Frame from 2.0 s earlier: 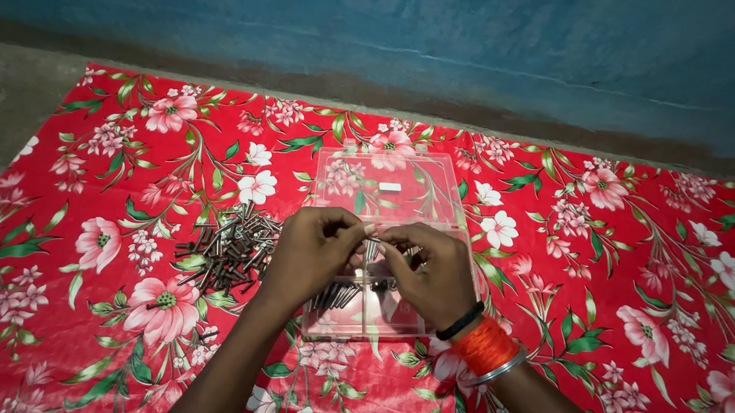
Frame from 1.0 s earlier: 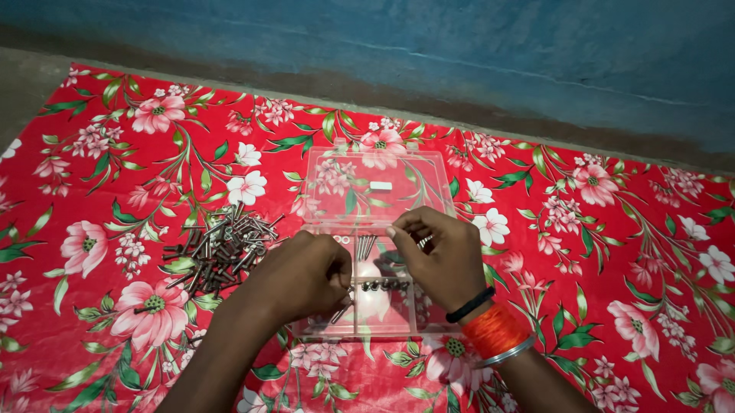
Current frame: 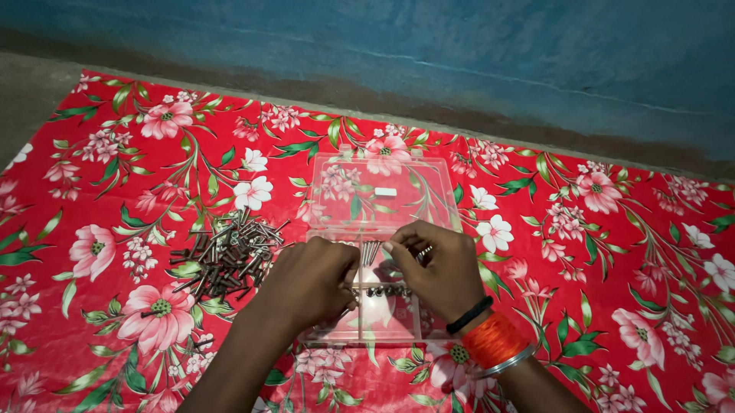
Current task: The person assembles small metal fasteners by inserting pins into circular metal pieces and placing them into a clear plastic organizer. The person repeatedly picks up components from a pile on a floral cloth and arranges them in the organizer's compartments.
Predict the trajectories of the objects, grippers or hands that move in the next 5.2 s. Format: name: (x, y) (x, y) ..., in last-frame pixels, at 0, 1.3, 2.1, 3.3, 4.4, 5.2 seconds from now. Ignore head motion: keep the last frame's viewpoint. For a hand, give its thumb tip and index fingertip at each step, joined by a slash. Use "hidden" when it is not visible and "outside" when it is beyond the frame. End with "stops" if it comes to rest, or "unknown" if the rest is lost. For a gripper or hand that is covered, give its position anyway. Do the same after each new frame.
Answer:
dark metal bolt: hidden hidden (354, 241) (370, 234) (371, 229) (373, 239)
small metal nut: hidden hidden (367, 245) (380, 237) (376, 232) hidden
left hand: (339, 287)/(338, 281) (255, 264)/(246, 252) (359, 247)/(360, 237) (373, 240)/(369, 230) (372, 233)/(360, 209) (374, 241)/(371, 243)
right hand: (389, 243)/(396, 243) (386, 249)/(391, 249) (378, 254)/(372, 239) (387, 239)/(380, 230) (377, 252)/(380, 229) (379, 254)/(379, 234)

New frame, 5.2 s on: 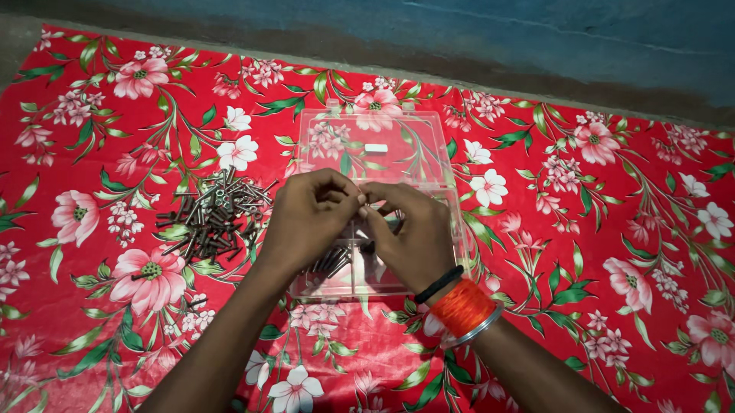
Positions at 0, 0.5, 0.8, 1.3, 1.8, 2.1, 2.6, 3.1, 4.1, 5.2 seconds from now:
dark metal bolt: (359, 195) (357, 191) (362, 194) (357, 191) (364, 192) (364, 190) (361, 195) (356, 180) (353, 188) (351, 190)
left hand: (361, 197)/(358, 200) (360, 201)/(352, 178) (359, 201)/(362, 181) (357, 196)/(354, 180) (356, 194)/(362, 185) (356, 197)/(355, 175) (366, 201)/(362, 193) (357, 197)/(341, 168) (353, 193)/(321, 142) (359, 195)/(344, 172)
right hand: (367, 210)/(366, 189) (368, 208)/(366, 194) (369, 191)/(365, 199) (373, 195)/(371, 196) (379, 195)/(378, 191) (369, 203)/(371, 182) (372, 200)/(368, 193) (374, 202)/(364, 184) (359, 222)/(363, 174) (372, 202)/(367, 193)

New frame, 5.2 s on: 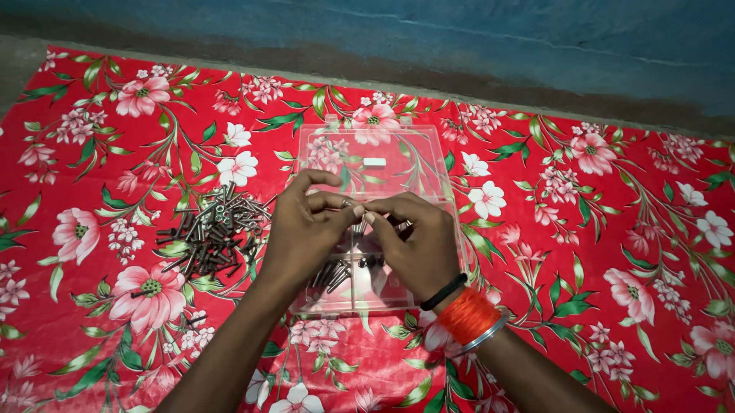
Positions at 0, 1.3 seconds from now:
left hand: (358, 209)/(343, 187) (355, 213)/(357, 206)

